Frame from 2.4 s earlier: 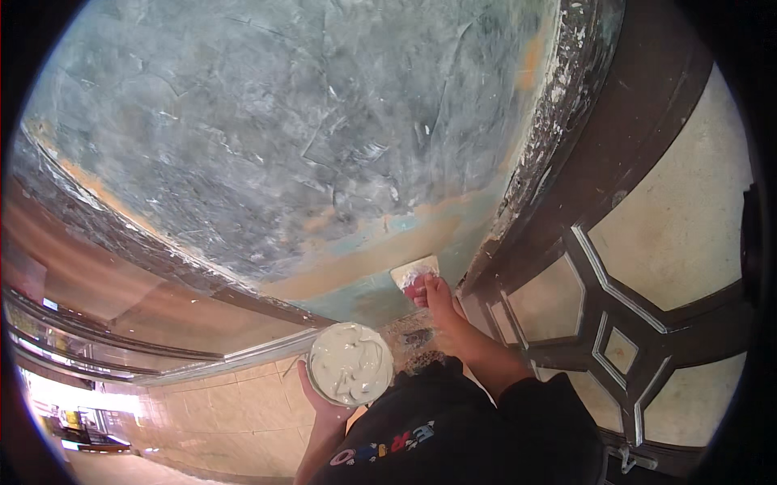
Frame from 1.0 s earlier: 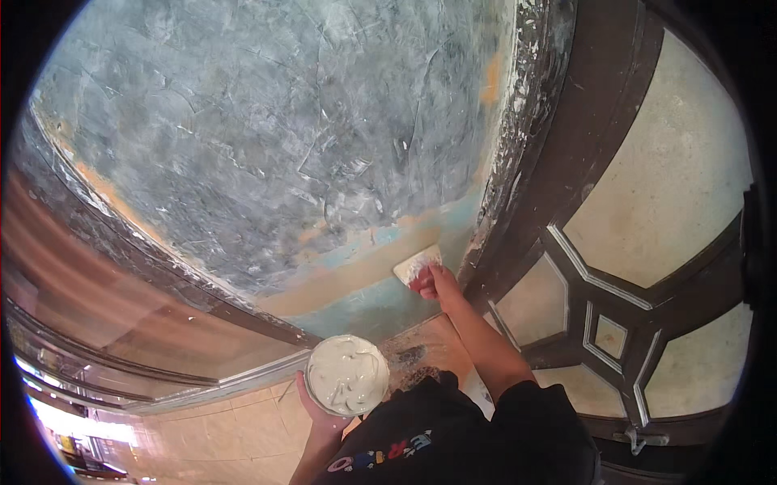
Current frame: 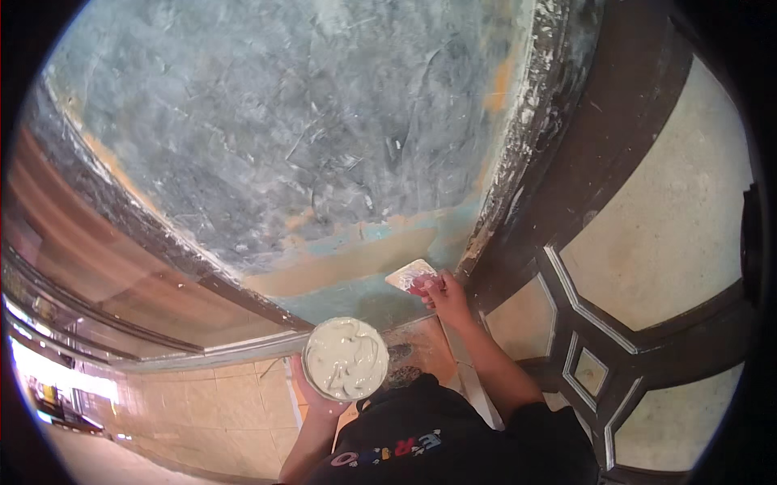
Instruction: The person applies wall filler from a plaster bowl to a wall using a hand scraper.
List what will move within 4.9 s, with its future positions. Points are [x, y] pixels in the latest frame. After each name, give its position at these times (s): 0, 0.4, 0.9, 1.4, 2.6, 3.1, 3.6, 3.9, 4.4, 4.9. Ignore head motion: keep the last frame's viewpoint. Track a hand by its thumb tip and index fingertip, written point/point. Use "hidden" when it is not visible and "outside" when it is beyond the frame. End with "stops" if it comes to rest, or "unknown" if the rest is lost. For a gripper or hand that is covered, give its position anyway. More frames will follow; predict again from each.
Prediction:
round bowl of white filler: [346, 359] [365, 339] [379, 341] [394, 342] [347, 361] [344, 360] hidden hidden hidden [345, 359]
red hand scraper: [414, 279] [414, 284] [419, 268] [424, 284] [416, 282] [410, 287] [415, 289] [422, 267] [414, 265] [389, 281]
left hand: [295, 355]/[329, 332] [311, 336]/[352, 311] unknown
right hand: [427, 281]/[430, 284] [435, 294]/[433, 286] [431, 301]/[426, 296] [437, 289]/[437, 283] [426, 271]/[419, 280] [421, 278]/[416, 283] [427, 282]/[421, 287] [431, 263]/[425, 268] [423, 263]/[419, 266] [406, 278]/[408, 275]

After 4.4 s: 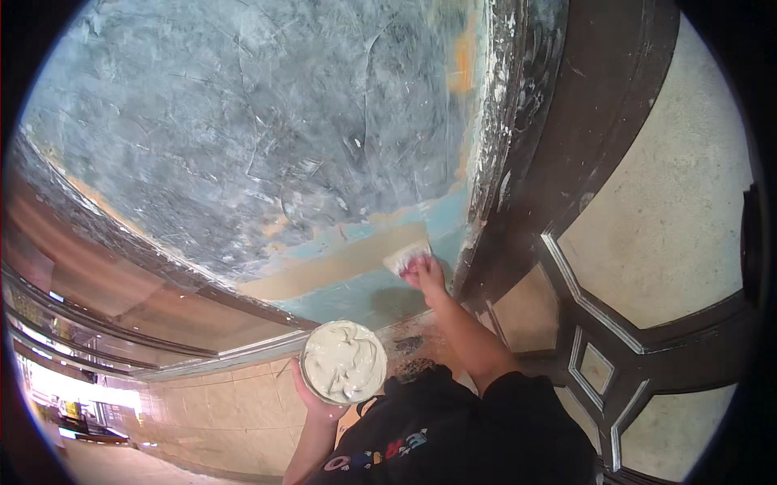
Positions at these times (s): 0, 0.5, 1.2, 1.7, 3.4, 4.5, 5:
round bowl of white filler: hidden [338, 361] [301, 344] hidden [350, 330] hidden [350, 340]
red hand scraper: [410, 259] [382, 279] [316, 283] [292, 284] [428, 258] [417, 273] [424, 262]
right hand: [419, 257]/[416, 260] [398, 275]/[401, 272] [345, 306]/[325, 304] [317, 316]/[301, 315] [441, 253]/[435, 261] [428, 268]/[423, 274] [437, 255]/[432, 265]

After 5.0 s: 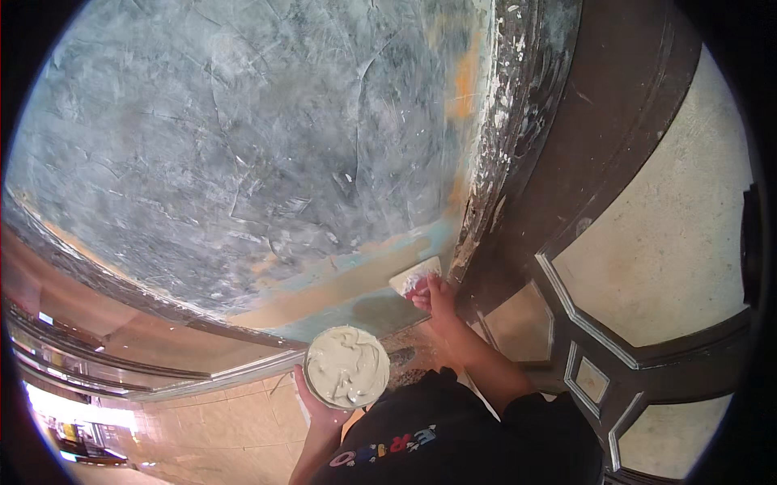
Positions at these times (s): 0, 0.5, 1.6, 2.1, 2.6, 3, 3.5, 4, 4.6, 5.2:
round bowl of white filler: [347, 367] [345, 373] [341, 376] [329, 368] [333, 373] [336, 377] [326, 378] [316, 385] [309, 390] [307, 392]
red hand scraper: [416, 280] [414, 282] [409, 299] [355, 314] [342, 357] [329, 344] [338, 333] [369, 348] [370, 298] [389, 291]
left hand: [296, 368]/[327, 344] [301, 384]/[322, 349] [292, 375]/[325, 351] [278, 371]/[316, 343] unknown
right hand: [429, 274]/[424, 283] [425, 276]/[420, 282] [423, 304]/[422, 303] [383, 340]/[366, 336] [360, 357]/[344, 343] [327, 341]/[323, 310] [333, 324]/[324, 301] [372, 342]/[371, 338] [378, 294]/[380, 299] [397, 290]/[406, 290]

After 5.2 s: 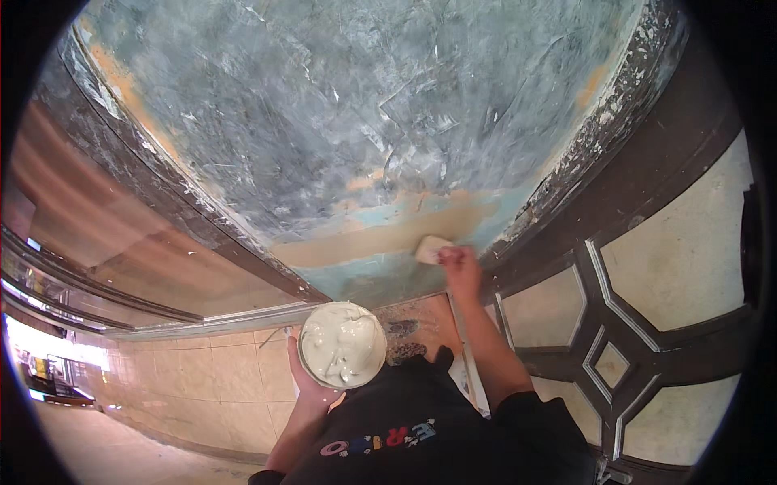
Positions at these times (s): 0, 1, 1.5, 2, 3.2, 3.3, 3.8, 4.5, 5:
round bowl of white filler: [342, 346] [341, 355] [346, 352] [364, 350] [377, 346] [386, 342] [413, 316] [440, 300] [435, 311]
red hand scraper: [436, 251] [480, 244] [444, 232] [389, 242] [450, 240] [453, 238] [480, 268] [501, 249] [477, 272]
left hand: [289, 339]/[326, 318] [290, 351]/[327, 328] [293, 371]/[329, 330] [312, 337]/[356, 322] [321, 337]/[362, 317] [333, 330]/[374, 312] [361, 309]/[401, 287] [385, 299]/[426, 273] unknown
right hand: [445, 250]/[451, 253] [489, 244]/[485, 251] [453, 224]/[454, 230] [400, 243]/[407, 243] [465, 237]/[456, 243] [466, 233]/[459, 242] [498, 272]/[497, 270] [506, 289]/[508, 277] [492, 275]/[492, 269]

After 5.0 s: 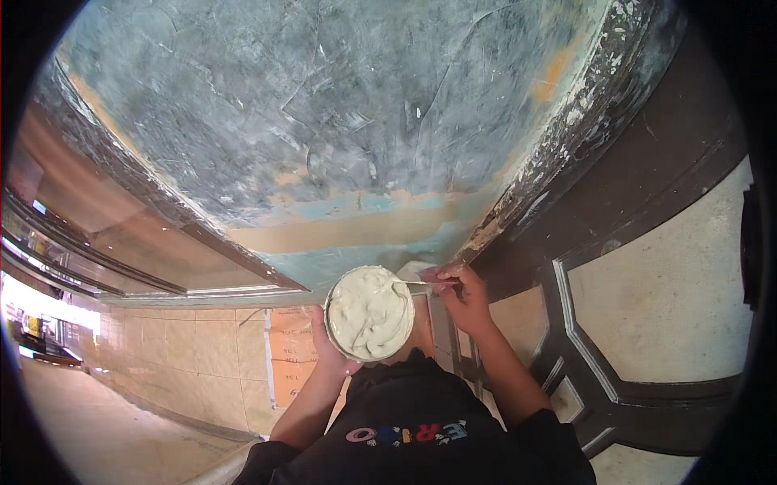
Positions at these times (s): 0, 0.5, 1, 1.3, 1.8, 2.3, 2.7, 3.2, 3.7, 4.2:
round bowl of white filler: [373, 312] [369, 321] [353, 325] [335, 331] [308, 333] [316, 328] [322, 324] [332, 321] [339, 320] [326, 326]
red hand scraper: [424, 279] [422, 293] [414, 264] [390, 275] [418, 261] [436, 249] [448, 248] [448, 248] [460, 252] [396, 237]
right hand: [440, 285]/[441, 278] [426, 298]/[427, 290] [427, 278]/[429, 269] [402, 273]/[403, 273] [426, 260]/[429, 260] [445, 249]/[449, 253] [452, 251]/[454, 252] [452, 251]/[457, 254] [468, 253]/[468, 257] [410, 243]/[406, 246]

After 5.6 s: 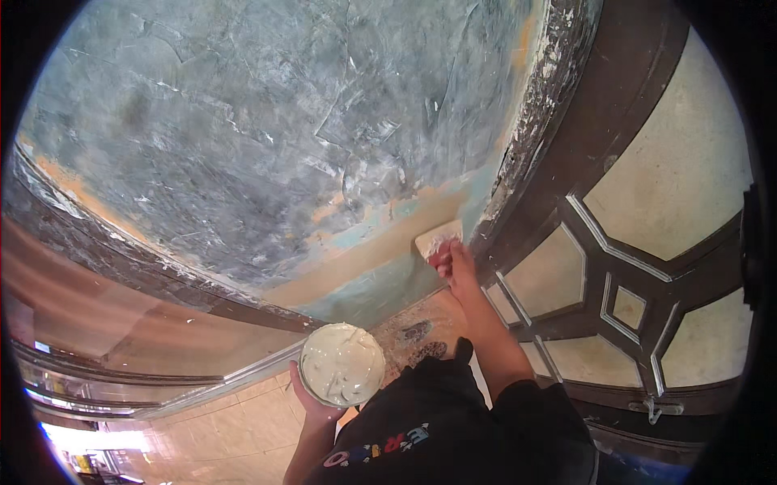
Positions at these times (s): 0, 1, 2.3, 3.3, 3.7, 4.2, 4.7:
round bowl of white filler: [342, 365] [400, 337] [441, 310] [422, 350] [411, 354] hidden hidden
red hand scraper: [439, 244] [457, 249] [465, 236] [440, 241] [438, 224] stops
left hand: [292, 364]/[324, 340] [352, 351]/[378, 315] [382, 326]/[420, 286] [370, 366]/[399, 329] [358, 368]/[388, 331] unknown
right hand: [452, 240]/[445, 249] [464, 247]/[461, 251] [490, 261]/[484, 258] [453, 235]/[447, 241] [456, 222]/[450, 228] stops

